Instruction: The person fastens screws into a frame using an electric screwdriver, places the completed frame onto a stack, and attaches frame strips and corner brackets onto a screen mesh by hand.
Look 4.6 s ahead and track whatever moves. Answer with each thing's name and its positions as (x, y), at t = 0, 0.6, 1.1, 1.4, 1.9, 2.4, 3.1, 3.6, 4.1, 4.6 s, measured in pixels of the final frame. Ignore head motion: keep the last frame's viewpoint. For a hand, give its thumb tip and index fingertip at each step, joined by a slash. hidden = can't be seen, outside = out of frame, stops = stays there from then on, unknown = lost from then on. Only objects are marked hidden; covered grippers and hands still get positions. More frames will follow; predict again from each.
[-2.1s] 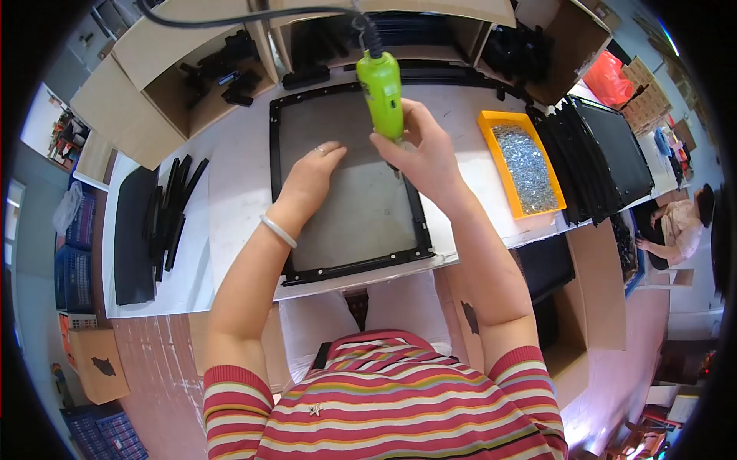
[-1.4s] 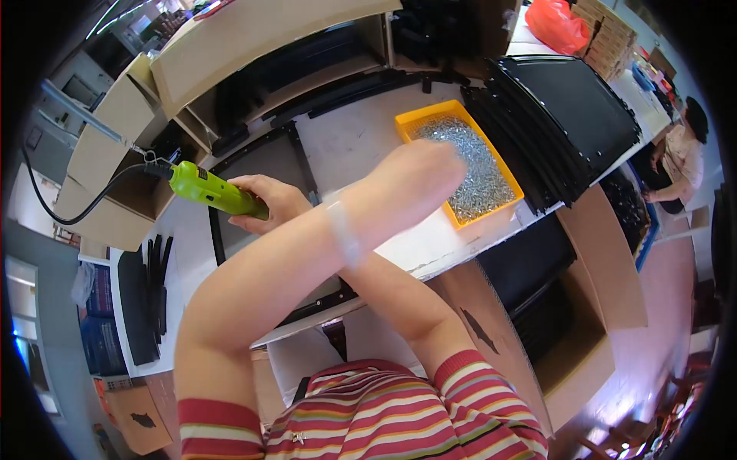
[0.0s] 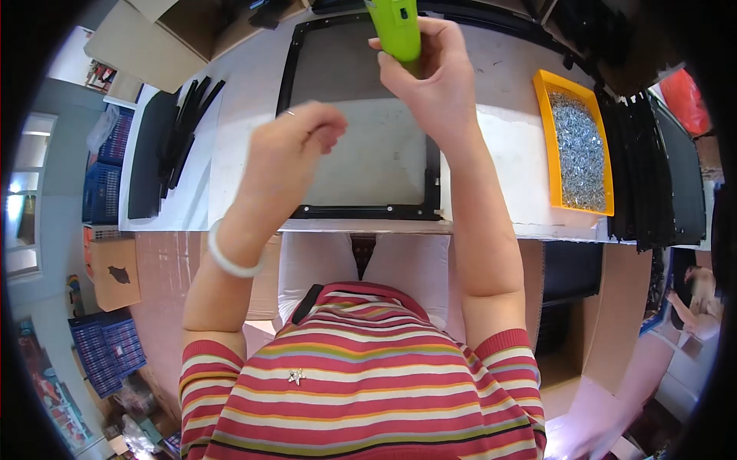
green electric screwdriver: (397, 25) (407, 62) (412, 89) (372, 106) (290, 130) (325, 130) (517, 114) (507, 106) (500, 93) (491, 72)
handful of small silver screws: (332, 129) (316, 146) stops
left hand: (331, 132)/(338, 123) (298, 137)/(304, 134) (321, 182)/(325, 171) (268, 165)/(271, 158) (326, 212)/(321, 187) (334, 214)/(331, 189) (417, 228)/(418, 203) (422, 223)/(421, 204) stops
right hand: (382, 57)/(399, 21) (348, 76)/(350, 66) (362, 85)/(367, 60) (334, 107)/(339, 89) (267, 142)/(279, 109) (289, 147)/(304, 119) (463, 92)/(471, 87) (441, 93)/(446, 86) (433, 90)/(438, 83) (423, 82)/(427, 78)

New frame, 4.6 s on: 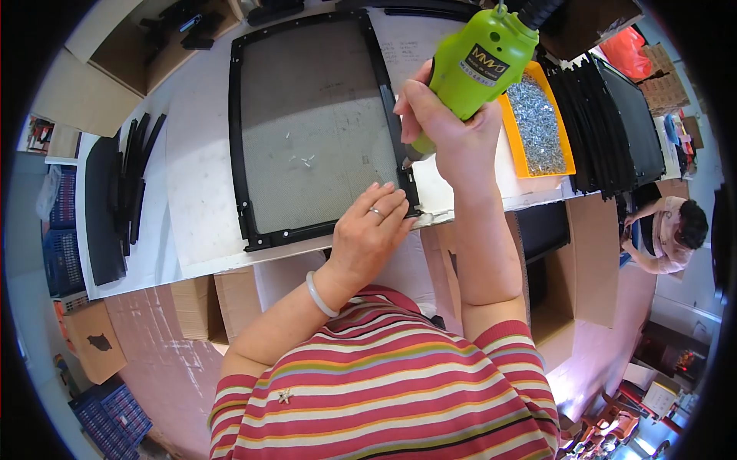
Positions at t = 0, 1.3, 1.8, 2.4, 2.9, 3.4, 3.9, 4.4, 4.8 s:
green electric screwdriver: (472, 71) (450, 35) (448, 83) (424, 129) (419, 135) (475, 147) (467, 154) (460, 148) (460, 135)
left hand: (408, 220)/(406, 204) (386, 230)/(384, 210) (294, 168)/(292, 159) (343, 223)/(338, 200) (345, 221)/(341, 207) (376, 234)/(369, 216) unknown
right hand: (404, 87)/(408, 83) (363, 58)/(364, 45) (368, 103)/(365, 98) (347, 134)/(345, 140) (340, 148)/(343, 154) (397, 145)/(402, 143) (393, 151)/(398, 151) (382, 154)/(389, 148) (381, 151)/(388, 142)

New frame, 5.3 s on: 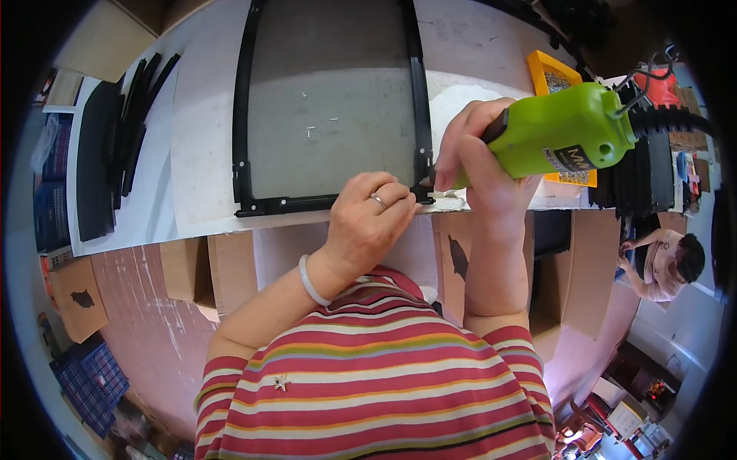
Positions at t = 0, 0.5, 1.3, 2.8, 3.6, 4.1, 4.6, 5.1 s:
green electric screwdriver: (544, 136) (598, 133) (455, 88) (136, 165) (149, 145) (150, 145) (157, 140) (165, 145)
left hand: (411, 208)/(409, 202) (410, 208)/(409, 201) (246, 126)/(244, 127) (242, 217)/(228, 207) (246, 221)/(234, 215) stops
right hand: (449, 135)/(462, 130) (499, 125)/(501, 103) (375, 90)/(375, 85) (130, 182)/(131, 177) (141, 172)/(134, 165) (139, 175)/(134, 165) (142, 180)/(140, 172) (152, 188)/(148, 183)

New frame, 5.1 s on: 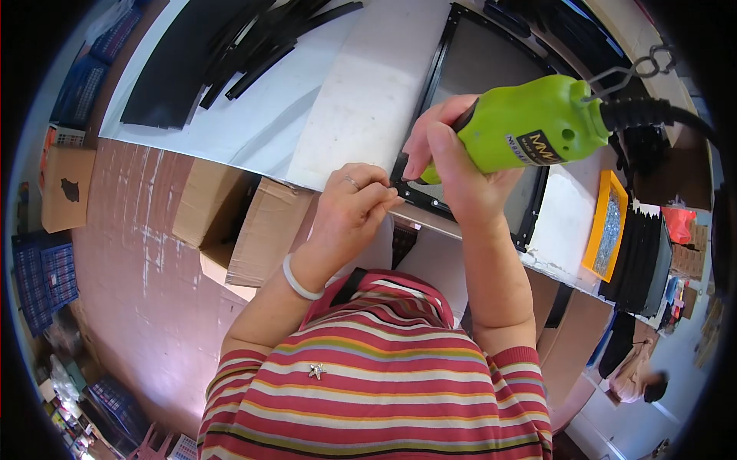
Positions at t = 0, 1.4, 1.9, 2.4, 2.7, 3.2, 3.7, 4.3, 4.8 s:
green electric screwdriver: (518, 127) (636, 210) (626, 215) (632, 227) (630, 228) (629, 235) (613, 224) (604, 219) (603, 217)
left hand: (396, 199)/(388, 194) (481, 164)/(476, 154) (470, 171)/(481, 157) (472, 216)/(491, 184) (471, 215)/(491, 186) (476, 222)/(495, 192) (466, 230)/(477, 207) (467, 228)/(474, 209) (467, 227)/(469, 214)
right hand: (427, 127)/(432, 119) (616, 180)/(612, 176) (602, 187)/(597, 184) (607, 201)/(602, 196) (604, 202)/(600, 199) (596, 209)/(596, 207) (567, 197)/(576, 193) (552, 194)/(562, 193) (547, 197)/(553, 198)

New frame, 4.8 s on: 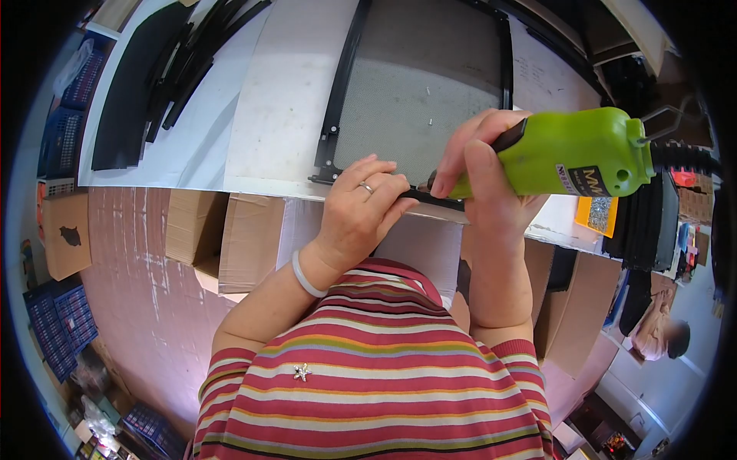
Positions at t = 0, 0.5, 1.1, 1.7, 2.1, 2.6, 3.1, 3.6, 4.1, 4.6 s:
green electric screwdriver: (555, 155) (552, 164) (569, 142) (652, 173) (650, 191) (646, 166) (642, 172) (651, 199) (643, 209) (643, 221)
black-framed mesh screen: (423, 90) (423, 90) (431, 90) (466, 108) (433, 96) (418, 83) (401, 99) (408, 113) stops
left hand: (410, 200)/(404, 186) (409, 201)/(404, 185) (414, 205)/(419, 190) (404, 222)/(412, 202) (327, 157)/(345, 144) (431, 198)/(452, 159) (307, 183)/(348, 164) (368, 84)/(367, 82) (436, 178)/(449, 165) (448, 211)/(458, 196)
right hand: (460, 145)/(469, 145) (450, 159)/(467, 163) (491, 138)/(505, 126) (624, 137)/(625, 135) (622, 159)/(626, 153) (621, 134)/(621, 127) (610, 142)/(609, 138) (607, 163)/(604, 167) (616, 181)/(610, 172) (617, 200)/(606, 190)

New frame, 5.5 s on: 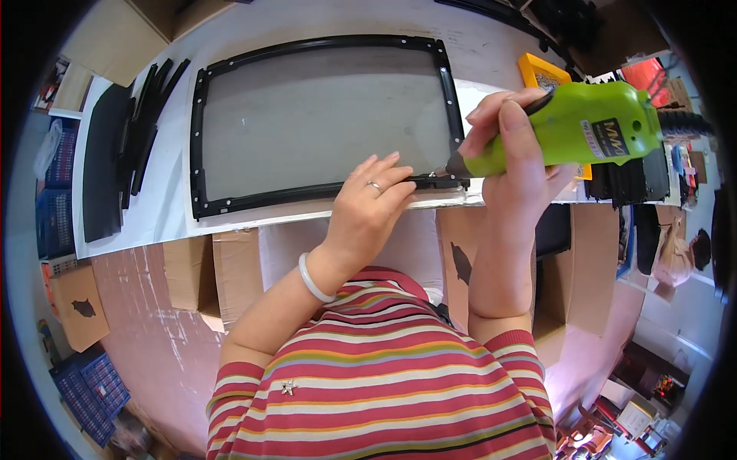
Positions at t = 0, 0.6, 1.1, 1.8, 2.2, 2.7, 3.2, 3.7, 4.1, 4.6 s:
green electric screwdriver: (562, 129) (548, 131) (547, 132) (546, 129) (547, 137) (537, 121) (535, 120) (529, 119) (530, 124) (553, 46)
right hand: (497, 104)/(505, 100) (479, 114)/(475, 115) (473, 118)/(470, 119) (470, 116)/(474, 114) (475, 119)/(479, 116) (471, 106)/(473, 105) (461, 108)/(464, 109) (453, 113)/(455, 114) (448, 129)/(459, 128) (515, 32)/(505, 28)

